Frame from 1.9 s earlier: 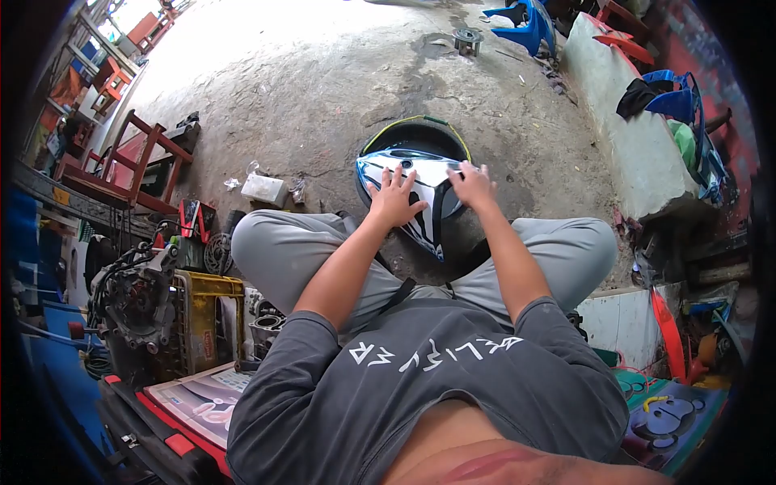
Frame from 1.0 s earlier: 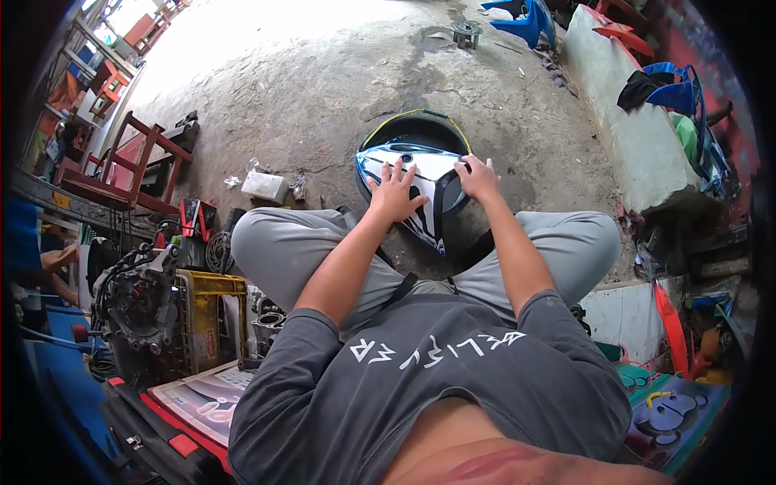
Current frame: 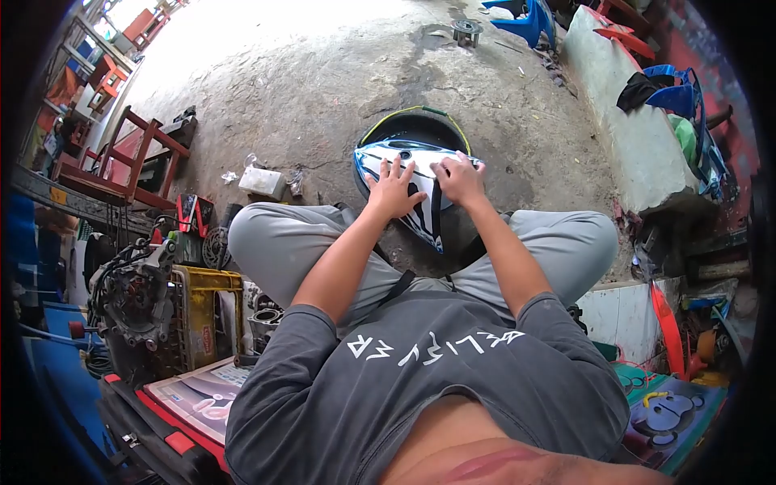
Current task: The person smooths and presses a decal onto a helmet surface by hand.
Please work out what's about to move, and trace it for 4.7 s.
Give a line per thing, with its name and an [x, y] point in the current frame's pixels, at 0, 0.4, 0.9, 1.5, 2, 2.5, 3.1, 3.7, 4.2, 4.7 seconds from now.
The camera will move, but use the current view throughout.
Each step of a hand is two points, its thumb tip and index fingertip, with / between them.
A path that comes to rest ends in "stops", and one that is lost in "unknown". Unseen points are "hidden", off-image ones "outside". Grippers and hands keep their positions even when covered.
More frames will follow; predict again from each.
small dark sandpaper piece: [448, 169] [441, 172] [459, 166] [463, 164] [446, 171] [441, 170] [440, 167] [439, 165] hidden hidden
right hand: [433, 168]/[440, 171] [430, 169]/[434, 171] [447, 161]/[453, 161] [452, 161]/[461, 159] [435, 172]/[443, 163] [434, 169]/[441, 166] [451, 154]/[457, 151] [434, 164]/[441, 163] [439, 159]/[447, 164] [446, 154]/[454, 163]

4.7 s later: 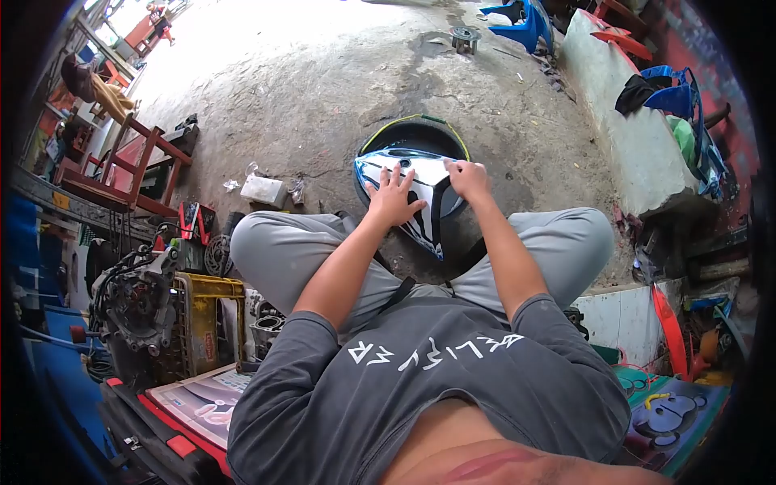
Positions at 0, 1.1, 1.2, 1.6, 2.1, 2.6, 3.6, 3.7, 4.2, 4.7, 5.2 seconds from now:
right hand: [445, 161]/[454, 170] [433, 177]/[441, 171] [430, 178]/[437, 173] [429, 179]/[436, 173] [432, 176]/[438, 170] [443, 169]/[451, 164] [428, 180]/[434, 172] [427, 180]/[433, 175] [438, 171]/[444, 167] stops

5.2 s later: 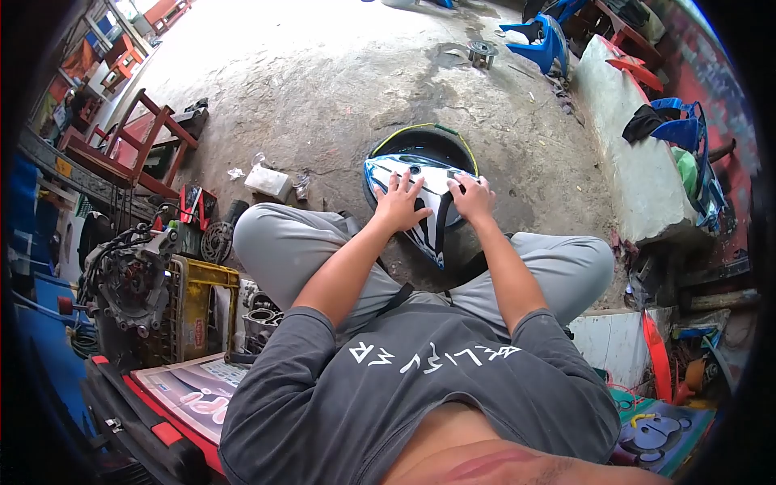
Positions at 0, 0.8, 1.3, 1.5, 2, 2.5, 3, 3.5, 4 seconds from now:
small dark sandpaper piece: [458, 183] [460, 184] [459, 184] [442, 186] [438, 188] [438, 188] [444, 185] [450, 183] [454, 183]
right hand: [445, 184]/[453, 177] [450, 180]/[457, 179] [450, 182]/[458, 178] [435, 192]/[443, 183] [429, 196]/[438, 186] [428, 197]/[436, 187] [438, 190]/[446, 182] [444, 186]/[453, 180] [447, 183]/[455, 180]

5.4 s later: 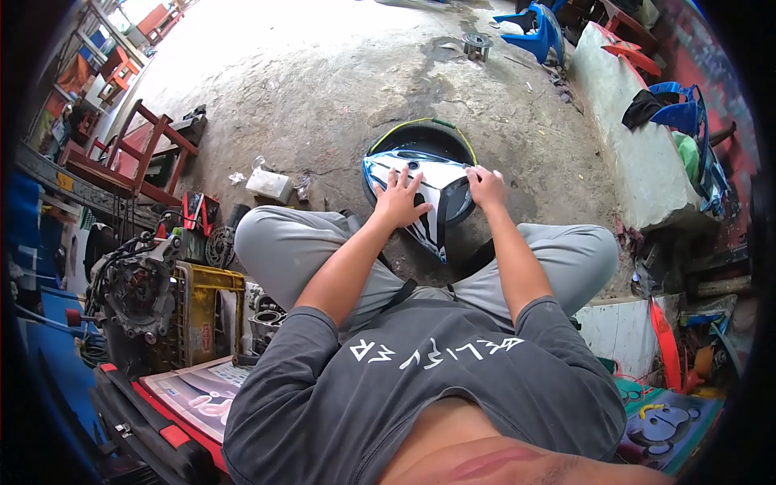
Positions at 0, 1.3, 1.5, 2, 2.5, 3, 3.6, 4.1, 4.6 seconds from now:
small dark sandpaper piece: hidden hidden [458, 178] [459, 179] [464, 178] [464, 178] [446, 176] stops
right hand: [467, 169]/[472, 170] [449, 173]/[454, 171] [447, 176]/[455, 173] [446, 177]/[455, 171] [452, 174]/[459, 171] [454, 174]/[464, 171] [439, 181]/[447, 173] [430, 186]/[437, 177] [434, 184]/[440, 177]

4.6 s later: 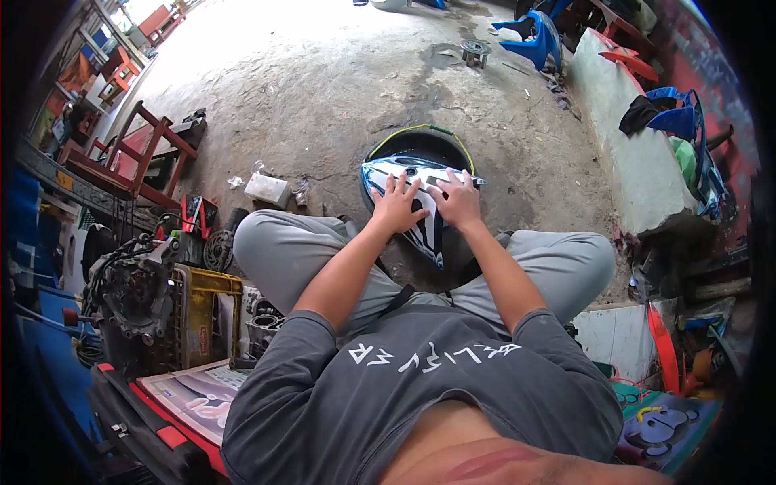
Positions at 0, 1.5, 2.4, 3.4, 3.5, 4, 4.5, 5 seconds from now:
small dark sandpaper piece: [438, 184] [470, 184] hidden [450, 185] [439, 189] [445, 187] [450, 184] [461, 183]
right hand: [431, 191]/[437, 183] [457, 179]/[468, 172] [456, 179]/[464, 174] [442, 185]/[450, 177] [431, 192]/[442, 181] [434, 188]/[444, 178] [442, 180]/[450, 180] [451, 180]/[458, 176]

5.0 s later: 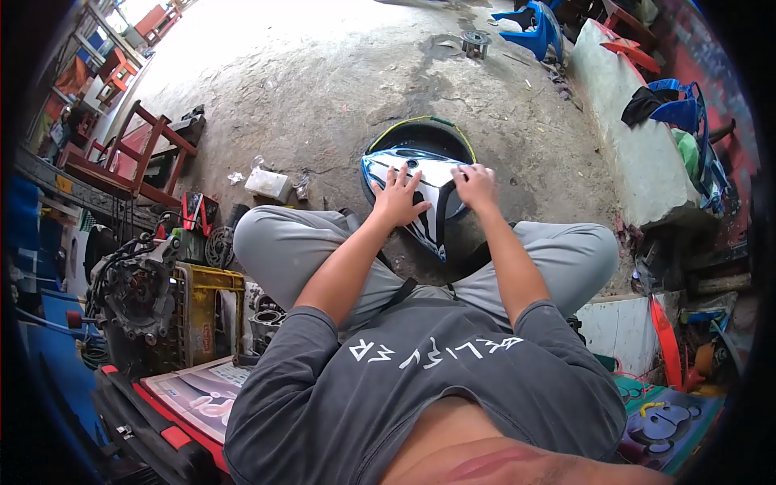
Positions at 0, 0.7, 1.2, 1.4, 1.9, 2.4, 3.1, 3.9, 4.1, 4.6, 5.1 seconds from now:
small dark sandpaper piece: [463, 175] [440, 181] [437, 180] [465, 174] [454, 176] [443, 178] [452, 171] [475, 171] [449, 178] [448, 179] [460, 171]
right hand: [452, 172]/[459, 168] [433, 181]/[441, 177] [429, 182]/[437, 176] [452, 167]/[462, 168] [442, 166]/[453, 172] [433, 183]/[443, 174] [445, 189]/[450, 172] [461, 181]/[469, 166] [440, 198]/[443, 179] [440, 197]/[445, 178] [450, 190]/[455, 172]

